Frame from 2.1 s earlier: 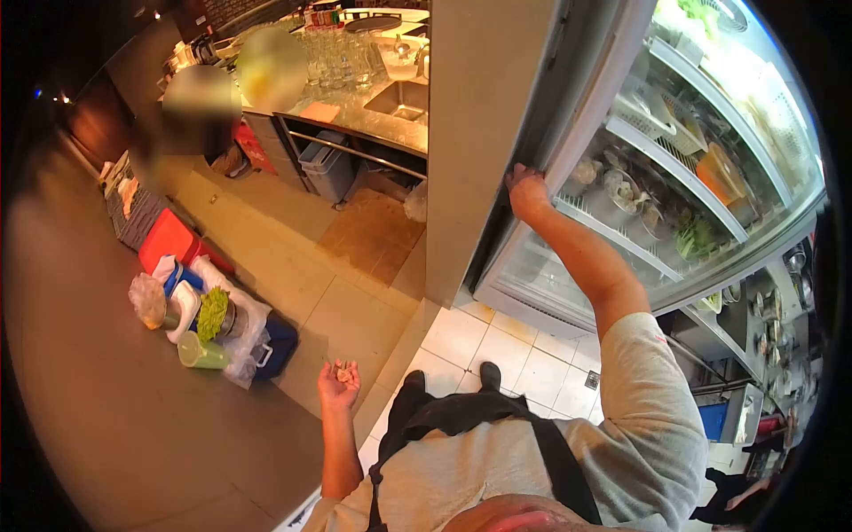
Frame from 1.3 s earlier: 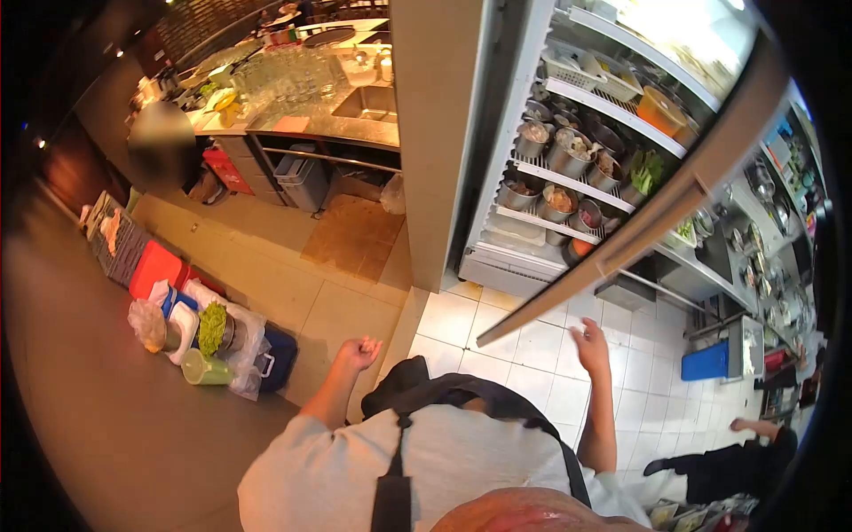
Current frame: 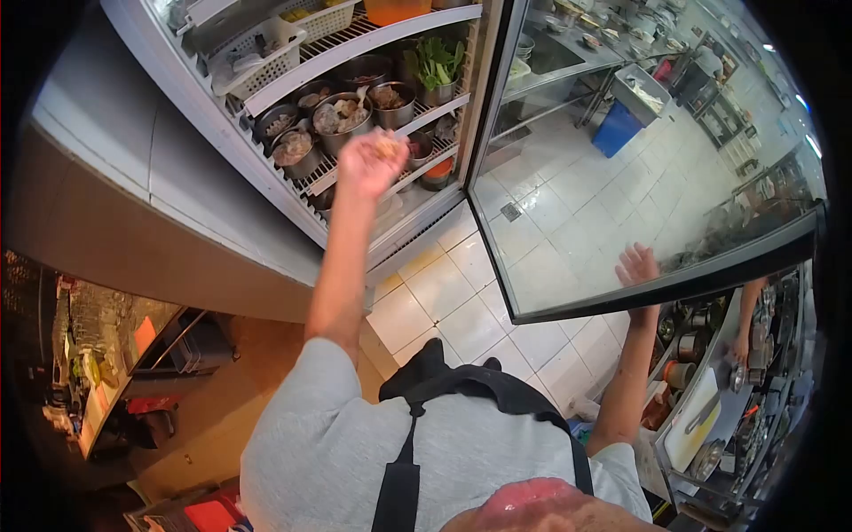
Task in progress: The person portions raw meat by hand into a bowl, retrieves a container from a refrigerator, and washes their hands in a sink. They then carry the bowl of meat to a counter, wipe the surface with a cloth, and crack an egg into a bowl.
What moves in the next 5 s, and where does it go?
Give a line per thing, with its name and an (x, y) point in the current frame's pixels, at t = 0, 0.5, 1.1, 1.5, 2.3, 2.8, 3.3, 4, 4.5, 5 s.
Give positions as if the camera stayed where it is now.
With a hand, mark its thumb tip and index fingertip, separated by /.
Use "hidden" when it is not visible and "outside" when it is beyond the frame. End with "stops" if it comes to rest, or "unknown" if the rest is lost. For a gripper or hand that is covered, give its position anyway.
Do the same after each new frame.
glass refrigerator door: (639, 166) (636, 162) (637, 160) (607, 114) (373, 77) (373, 77) (373, 77) hidden hidden hidden
left hand: (372, 137)/(383, 134) (330, 57)/(339, 52) (323, 47)/(338, 43) (348, 179)/(376, 166) (409, 326)/(407, 328) (501, 184)/(497, 188) (590, 79)/(589, 82) (539, 21)/(535, 24) (509, 8)/(499, 7) (513, 12)/(519, 15)
right hand: (654, 256)/(640, 245) (636, 260)/(626, 248) (587, 265)/(588, 250) (541, 266)/(553, 239) (615, 199)/(620, 183) (640, 129)/(640, 120) (645, 235)/(646, 239) (625, 77)/(623, 80) (581, 27)/(578, 29) (526, 10)/(521, 13)

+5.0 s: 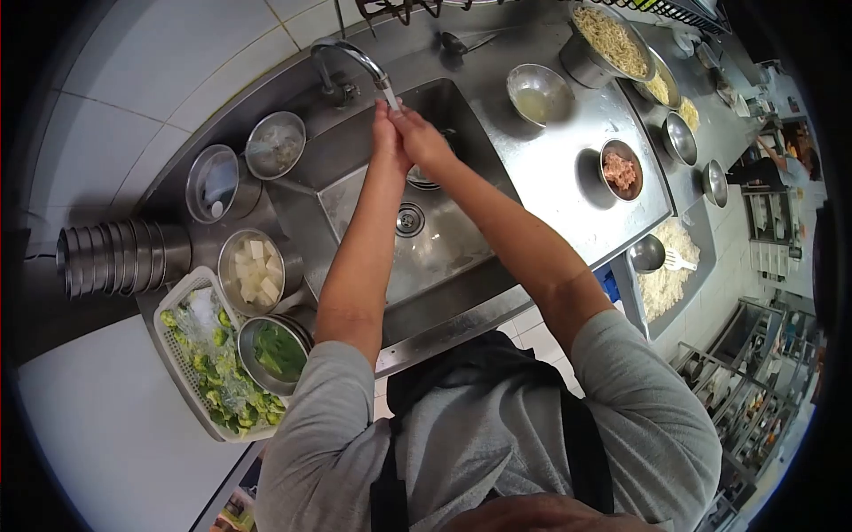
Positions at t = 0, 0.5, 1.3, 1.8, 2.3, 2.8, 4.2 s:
steel bowl of raw meat: (620, 170) (620, 170) (620, 170) (620, 170) (620, 170) (620, 170) (669, 327)
left hand: (376, 102)/(403, 101) (393, 104)/(417, 100) (398, 96)/(422, 104) (410, 92)/(406, 85) (389, 92)/(402, 102) (352, 105)/(365, 106) (598, 325)/(589, 325)
right hand: (399, 112)/(393, 113) (402, 111)/(404, 105) (404, 117)/(399, 120) (402, 103)/(411, 96) (419, 98)/(392, 106) (404, 134)/(408, 130) (676, 358)/(669, 354)

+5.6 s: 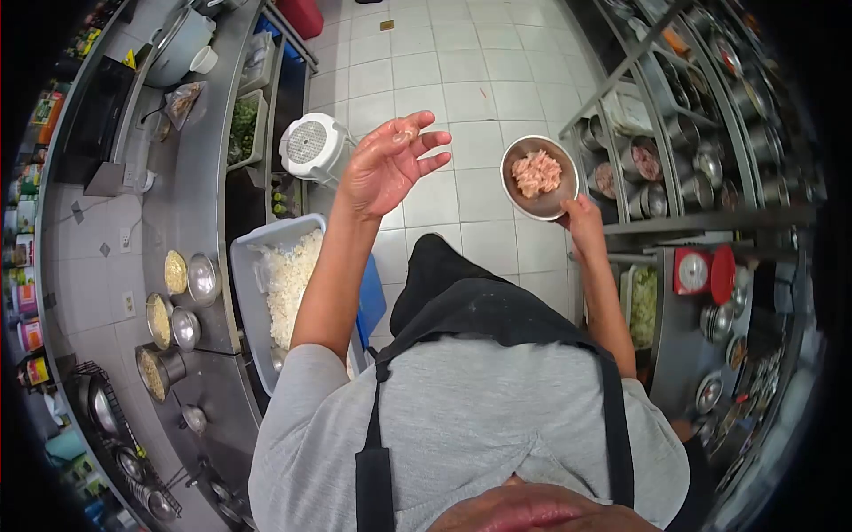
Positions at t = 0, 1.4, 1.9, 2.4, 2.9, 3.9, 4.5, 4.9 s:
steel bowl of raw meat: (539, 177) outside outside outside stops
pink cloth: hidden outside outside outside outside outside (672, 8) (683, 15)
left hand: (398, 136)/(407, 135) (470, 12)/(465, 17) outside outside outside outside outside outside
right hand: (563, 202)/(557, 197) outside outside outside outside outside outside/(674, 5) (679, 8)/(685, 13)

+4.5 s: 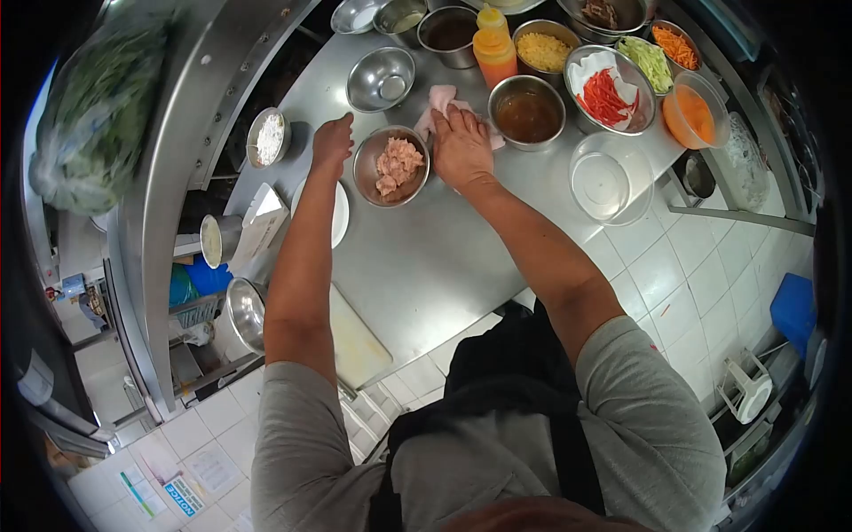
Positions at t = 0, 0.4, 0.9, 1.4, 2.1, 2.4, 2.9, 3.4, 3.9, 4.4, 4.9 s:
steel bowl of raw meat: (391, 166) (391, 166) (391, 166) (391, 166) (388, 165) (352, 126) (341, 115) stops
pink cloth: (453, 117) (420, 83) (341, 80) (388, 97) (478, 171) (478, 171) (456, 169) (415, 110) (487, 270) (504, 238) (504, 238)
empty steel bowl: (381, 80) (345, 93) (383, 293) (403, 288) (380, 316) (383, 345) (366, 348) (335, 341) (394, 265) (425, 262) (430, 252)
left hand: (353, 119)/(351, 124) (328, 120)/(332, 123) (365, 314)/(366, 308) (387, 316)/(389, 309) (372, 343)/(372, 340) (377, 369)/(376, 364) (361, 371)/(362, 364) (335, 366)/(334, 360) (379, 301)/(376, 293) (413, 295)/(407, 291) (393, 161)/(379, 155)
right hand: (439, 137)/(440, 110) (405, 99)/(403, 77) (333, 95)/(328, 86) (378, 104)/(369, 105) (415, 170)/(426, 161) (370, 135)/(380, 143) (428, 186)/(428, 164) (395, 135)/(396, 115) (461, 303)/(459, 288) (638, 250)/(643, 222) outside

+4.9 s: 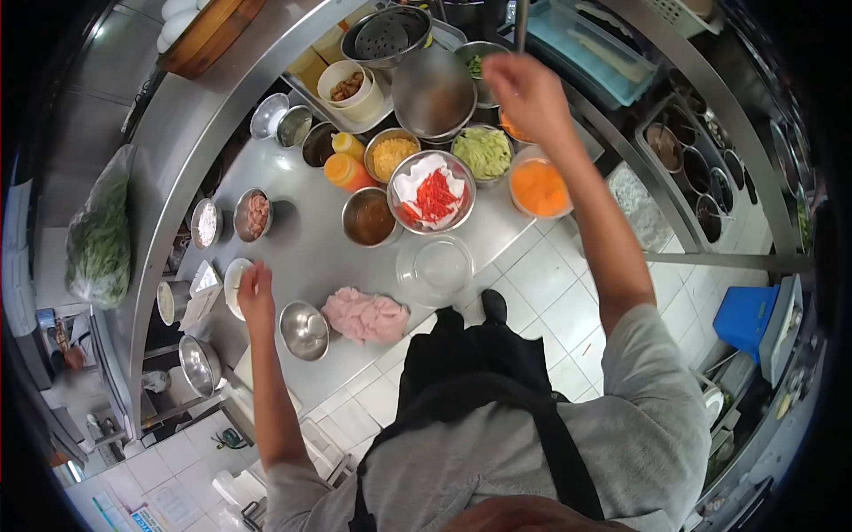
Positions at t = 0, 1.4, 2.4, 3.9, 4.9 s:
white egg: hidden hidden hidden (292, 124) (376, 372)
left hand: (268, 271)/(262, 264) (335, 132)/(343, 123) (352, 121)/(343, 115) (285, 122)/(298, 123) (300, 347)/(303, 348)
right hand: (491, 78)/(489, 71) (460, 24)/(454, 24) (448, 29)/(443, 24) (462, 39)/(466, 34) (367, 371)/(362, 362)

